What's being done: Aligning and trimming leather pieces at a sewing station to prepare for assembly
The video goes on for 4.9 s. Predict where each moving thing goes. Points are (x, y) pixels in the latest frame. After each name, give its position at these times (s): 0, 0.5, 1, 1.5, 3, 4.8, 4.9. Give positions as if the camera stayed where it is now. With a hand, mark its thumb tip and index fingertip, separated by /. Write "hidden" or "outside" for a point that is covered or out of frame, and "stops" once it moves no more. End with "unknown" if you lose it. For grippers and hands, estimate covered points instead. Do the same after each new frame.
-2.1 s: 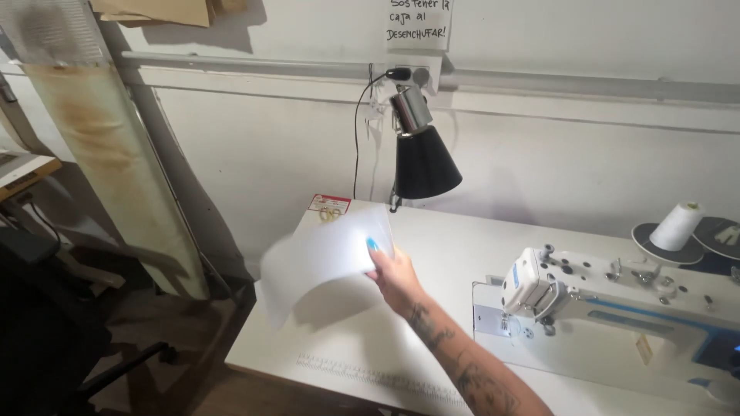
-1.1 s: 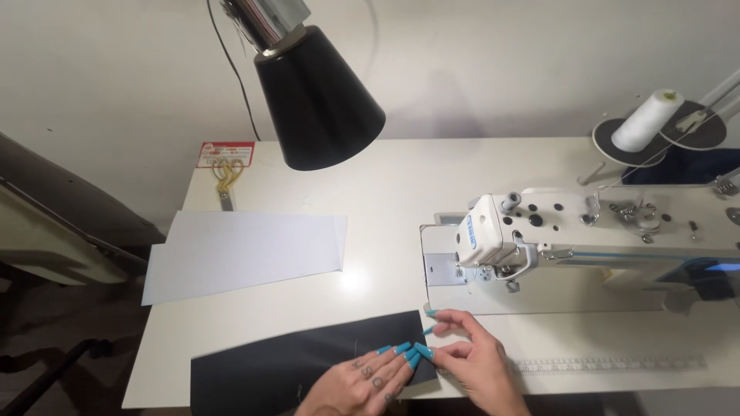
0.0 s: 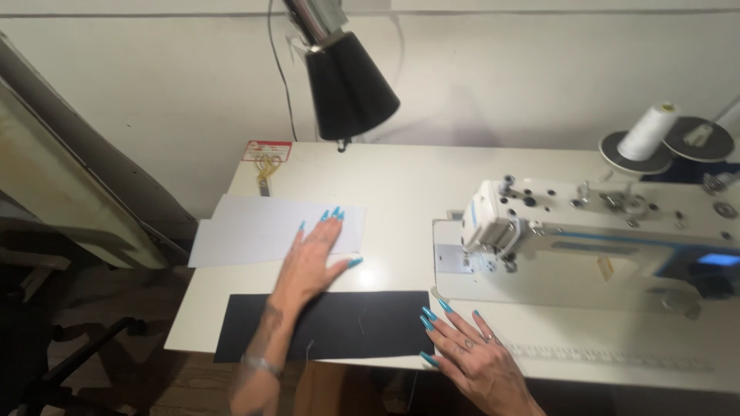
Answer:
black leather strip: (326, 326) (335, 327) (325, 330) (333, 331) (338, 334) (518, 357) (490, 360)
white rectangular strip: (287, 226) (287, 235) (292, 235) (292, 235) (278, 237) (463, 366) (436, 372)
left hand: (356, 258)/(342, 220) (340, 238)/(342, 226) (444, 291)/(449, 253) (441, 291)/(442, 258) (314, 228)/(313, 212) (366, 352)/(386, 336) (399, 344)/(416, 329)
right hand: (434, 359)/(428, 327) (431, 379)/(427, 334) (433, 381)/(429, 339) (437, 381)/(433, 340) (434, 388)/(434, 340) (486, 354)/(474, 350) (457, 350)/(439, 342)

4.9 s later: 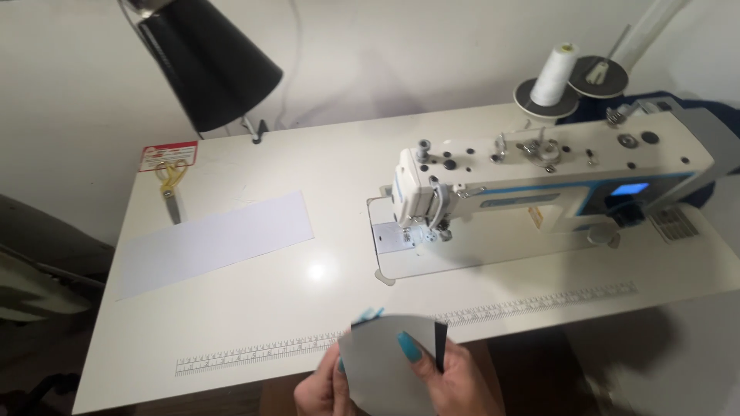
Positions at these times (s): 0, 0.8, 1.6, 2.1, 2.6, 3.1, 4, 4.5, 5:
black leather strip: (441, 344) (396, 350) (401, 354) (404, 365) (379, 383) (398, 381) (399, 380) (398, 374) (395, 369)
white rectangular strip: (390, 370) (393, 380) (388, 387) (389, 395) (403, 395) (396, 403) (392, 405) (395, 402) (392, 398)
left hand: (340, 356)/(359, 331) (352, 366)/(359, 352) (349, 375)/(358, 363) (354, 379)/(354, 378) (366, 407)/(336, 356) (367, 412)/(384, 376) (346, 386)/(362, 393) (354, 385)/(366, 389) (355, 382)/(364, 383)
right hand: (406, 341)/(390, 334) (450, 360)/(450, 390) (413, 366)/(420, 372) (418, 375)/(418, 368) (437, 366)/(422, 380) (431, 385)/(420, 373) (425, 385)/(418, 380) (431, 373)/(428, 383) (430, 375)/(426, 382)

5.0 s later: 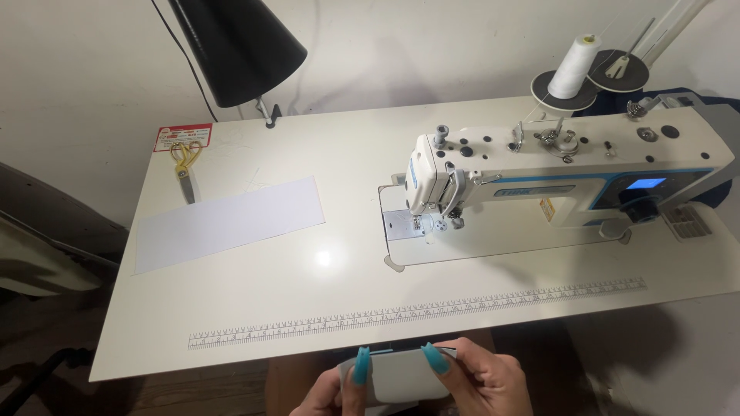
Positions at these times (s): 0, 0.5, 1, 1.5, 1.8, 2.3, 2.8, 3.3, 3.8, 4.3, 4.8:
black leather strip: (402, 351) (409, 346) (370, 400) (258, 332) (325, 350) (261, 327) (253, 317) (244, 320) (245, 320) (239, 315) (236, 313)
white rectangular strip: (398, 379) (407, 381) (367, 337) (364, 300) (372, 301) (367, 302) (360, 302) (349, 299) (353, 300) (340, 298) (334, 297)
left hand: (362, 362)/(371, 364) (376, 355)/(382, 351) (343, 339)/(329, 343) (293, 277)/(292, 264) (320, 374)/(295, 266) (298, 372)/(269, 271) (273, 364)/(256, 273) (352, 326)/(357, 277) (365, 327)/(361, 271) (405, 318)/(409, 271) (417, 320)/(399, 251)
right hand: (437, 358)/(432, 365) (435, 362)/(432, 357) (467, 297)/(467, 296) (462, 295)/(463, 291) (464, 299)/(465, 294) (461, 297)/(464, 295) (455, 299)/(461, 293) (453, 304)/(458, 297) (456, 314)/(470, 301) (449, 308)/(461, 295) (472, 261)/(471, 255)

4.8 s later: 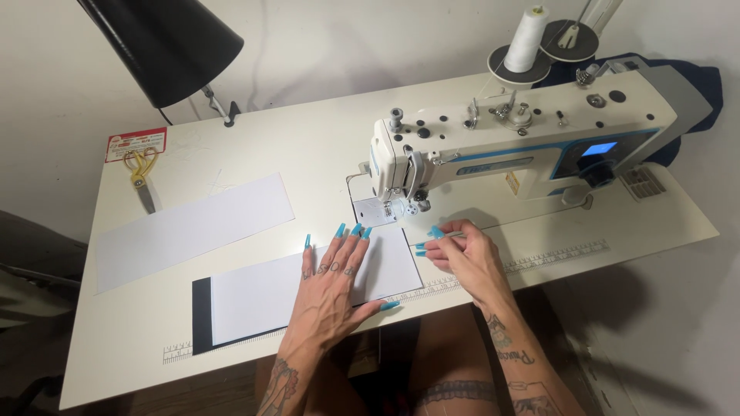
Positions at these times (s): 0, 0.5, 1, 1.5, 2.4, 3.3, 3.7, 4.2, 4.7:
black leather strip: (202, 315) (202, 318) (202, 319) (202, 317) (200, 323) (204, 288) (202, 294) (198, 304) (198, 303)
white rectangular strip: (304, 288) (304, 290) (305, 291) (306, 288) (303, 293) (300, 270) (297, 272) stops
left hand: (390, 301)/(365, 236) (389, 299)/(363, 236) (390, 300)/(362, 236) (392, 299)/(362, 235) (388, 298)/(382, 251) (385, 266)/(375, 226) (384, 267)/(374, 228) (383, 270)/(374, 232) (383, 273)/(375, 234)
right hand: (436, 237)/(435, 232) (443, 229)/(441, 231) (447, 229)/(442, 232) (454, 228)/(449, 232) (401, 310)/(402, 260) (398, 282)/(394, 237) (399, 282)/(393, 241) (402, 290)/(394, 250) (403, 295)/(395, 252)

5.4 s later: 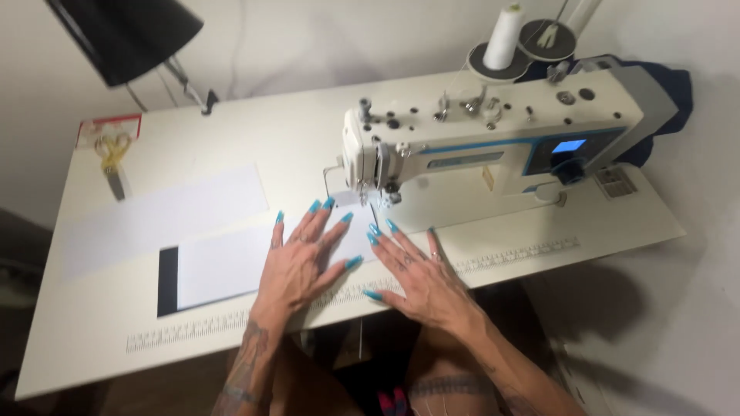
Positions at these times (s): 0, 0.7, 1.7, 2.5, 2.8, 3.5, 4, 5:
black leather strip: (168, 281) (171, 275) (170, 269) (166, 280) (164, 281) (166, 295) (162, 298) (160, 288)
right hand: (373, 295)/(373, 244) (370, 300)/(369, 246) (367, 295)/(366, 244) (369, 301)/(366, 249) (407, 291)/(400, 248) (511, 253)/(537, 208) (513, 247)/(538, 207) (515, 251)/(545, 208)

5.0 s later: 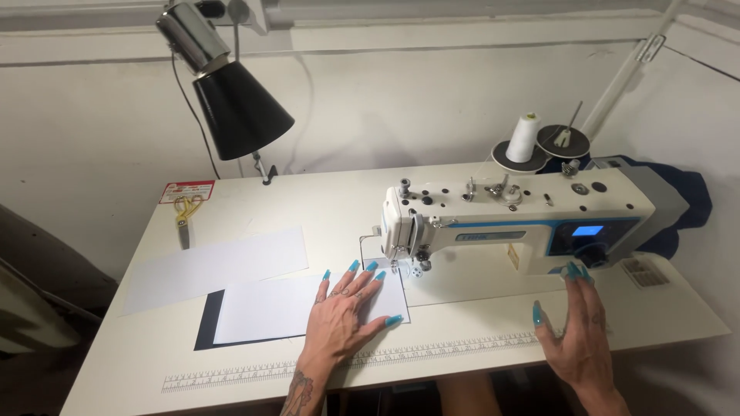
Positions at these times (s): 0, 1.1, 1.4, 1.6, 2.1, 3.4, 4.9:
black leather strip: (209, 320) (211, 317) (213, 315) (213, 313) (213, 308) (216, 286) (216, 276)
white rectangular strip: (305, 305) (308, 301) (308, 301) (309, 297) (307, 289) (304, 267) (299, 254)
left hand: (395, 318)/(380, 276) (393, 313)/(381, 275) (384, 301)/(381, 269) (382, 298)/(379, 269) (379, 289)/(377, 263) (371, 267)/(372, 245) (370, 256)/(371, 234)
right hand: (541, 320)/(569, 278) (551, 320)/(569, 279) (545, 316)/(570, 282) (544, 317)/(571, 283) (542, 314)/(568, 280) (540, 313)/(565, 279) (544, 316)/(553, 285)

